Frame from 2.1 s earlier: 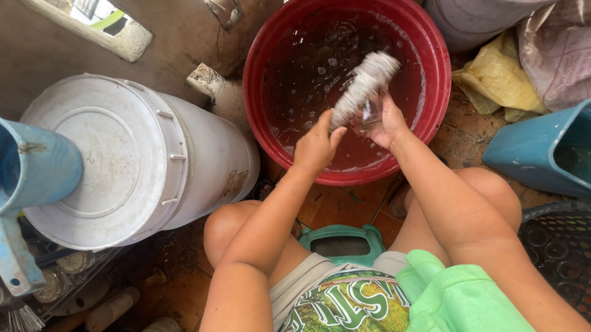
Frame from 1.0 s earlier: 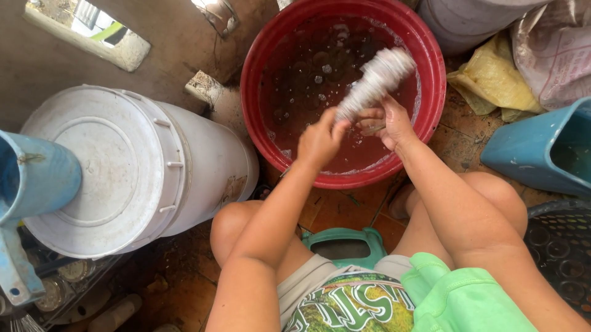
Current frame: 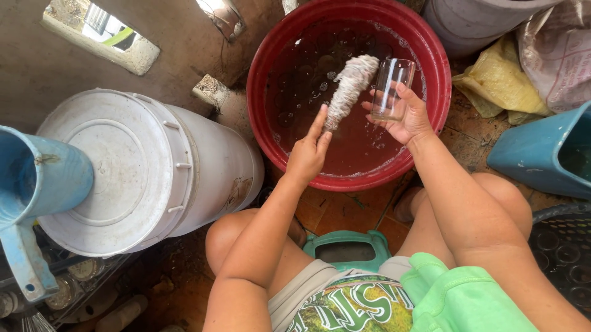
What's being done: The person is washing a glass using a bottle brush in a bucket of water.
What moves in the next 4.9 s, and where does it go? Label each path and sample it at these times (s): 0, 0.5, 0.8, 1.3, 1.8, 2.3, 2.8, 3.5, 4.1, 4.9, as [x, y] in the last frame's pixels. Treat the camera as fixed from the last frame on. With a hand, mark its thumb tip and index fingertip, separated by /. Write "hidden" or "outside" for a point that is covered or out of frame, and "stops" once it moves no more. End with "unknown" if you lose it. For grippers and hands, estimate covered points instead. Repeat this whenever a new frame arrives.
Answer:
white bottle brush: [346, 96] [367, 115] [364, 105] [339, 144] [359, 100] [325, 92] [367, 98] [344, 89] [373, 113] [374, 112]
clear drinking glass: [392, 89] [397, 84] [382, 115] [406, 96] [373, 115] [368, 105] [369, 124] [383, 99] [358, 121] [366, 103]
left hand: [329, 137]/[325, 108] [345, 152]/[351, 127] [344, 143]/[347, 119] [332, 156]/[330, 146] [345, 140]/[350, 119] [321, 127]/[317, 98] [338, 136]/[344, 115] [326, 132]/[325, 106] [337, 141]/[344, 120] [338, 141]/[343, 119]
right hand: [402, 83]/[390, 83] [407, 75]/[403, 70] [400, 88]/[394, 84] [432, 79]/[406, 84] [393, 87]/[381, 92] [390, 82]/[364, 82] [381, 93]/[363, 99] [408, 79]/[378, 84] [367, 107]/[364, 105] [384, 94]/[375, 88]

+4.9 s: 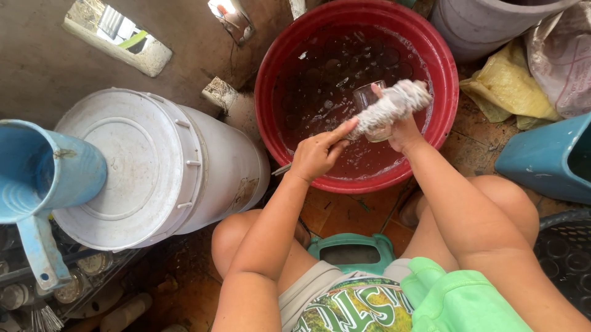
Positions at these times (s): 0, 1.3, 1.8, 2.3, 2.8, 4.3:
white bottle brush: [380, 113] [333, 94] [360, 112] [325, 94] [377, 132] [340, 102]
clear drinking glass: [372, 105] [383, 107] [387, 123] [384, 108] [379, 106] [385, 102]
left hand: [343, 142]/[349, 120] [318, 134]/[315, 106] [338, 148]/[341, 124] [316, 130]/[312, 104] [345, 154]/[351, 134] [323, 138]/[320, 113]
right hand: [390, 97]/[381, 91] [403, 90]/[373, 92] [396, 89]/[371, 98] [406, 92]/[371, 98] [398, 94]/[372, 104] [387, 102]/[377, 88]

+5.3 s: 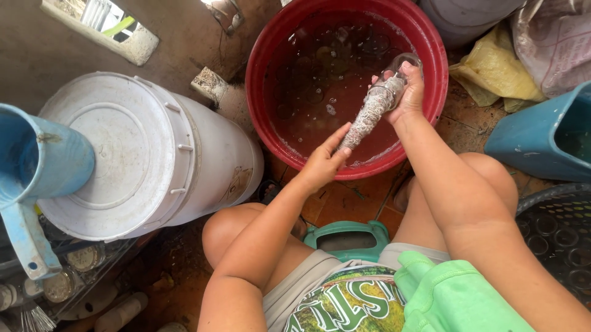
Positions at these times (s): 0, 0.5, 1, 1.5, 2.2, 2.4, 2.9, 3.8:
white bottle brush: [369, 115] [365, 104] [360, 102] [376, 100] [377, 102] [384, 104] [382, 109] [372, 92]
clear drinking glass: [399, 76] [411, 58] [396, 69] [396, 67] [402, 60] [411, 55] [413, 51] [388, 61]
left hand: [348, 151]/[350, 123] [332, 141]/[345, 115] [324, 133]/[332, 114] [360, 126]/[367, 107] [352, 133]/[362, 118] [351, 149]/[362, 117] [351, 148]/[360, 117] [355, 127]/[355, 104]
right hand: [403, 66]/[395, 71] [416, 52]/[422, 36] [393, 59]/[407, 52] [415, 51]/[383, 52] [423, 47]/[406, 40] [433, 38]/[416, 40] [439, 33]/[415, 35] [378, 50]/[398, 34]

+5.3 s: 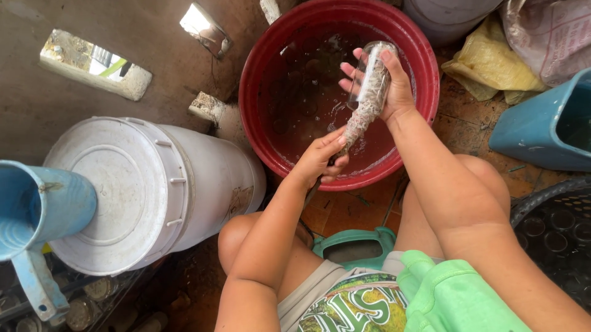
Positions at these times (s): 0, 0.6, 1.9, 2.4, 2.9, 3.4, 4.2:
white bottle brush: [361, 117] [363, 108] [328, 97] [349, 105] [309, 144] [357, 116] [326, 124]
clear drinking glass: [372, 77] [378, 72] [380, 78] [382, 87] [371, 94] [394, 85] [377, 97]
left hand: [344, 140]/[353, 122] [346, 139]/[349, 116] [313, 134]/[310, 116] [325, 144]/[328, 122] [307, 164]/[302, 151] [333, 151]/[333, 125] [314, 151]/[313, 138]
right hand: [383, 52]/[371, 49] [381, 54]/[377, 46] [367, 95]/[385, 64] [361, 108]/[378, 75] [370, 91]/[376, 77] [412, 64]/[398, 74] [397, 68]/[376, 79]

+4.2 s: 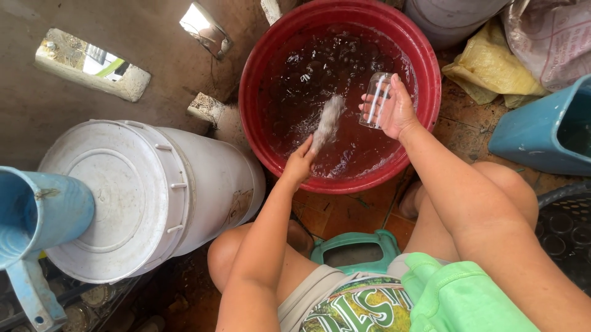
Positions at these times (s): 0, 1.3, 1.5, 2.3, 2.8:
white bottle brush: [326, 127] [337, 104] [363, 127] [333, 102] [325, 101]
clear drinking glass: [378, 101] [367, 99] [372, 93] [365, 99] [364, 106]
left hand: [314, 154]/[312, 141] [320, 148]/[319, 121] [329, 163]/[334, 139] [316, 146]/[314, 121] [309, 142]/[307, 119]
right hand: [399, 73]/[377, 83] [387, 71]/[362, 83] [389, 71]/[362, 84] [390, 73]/[355, 83] [383, 81]/[353, 88]

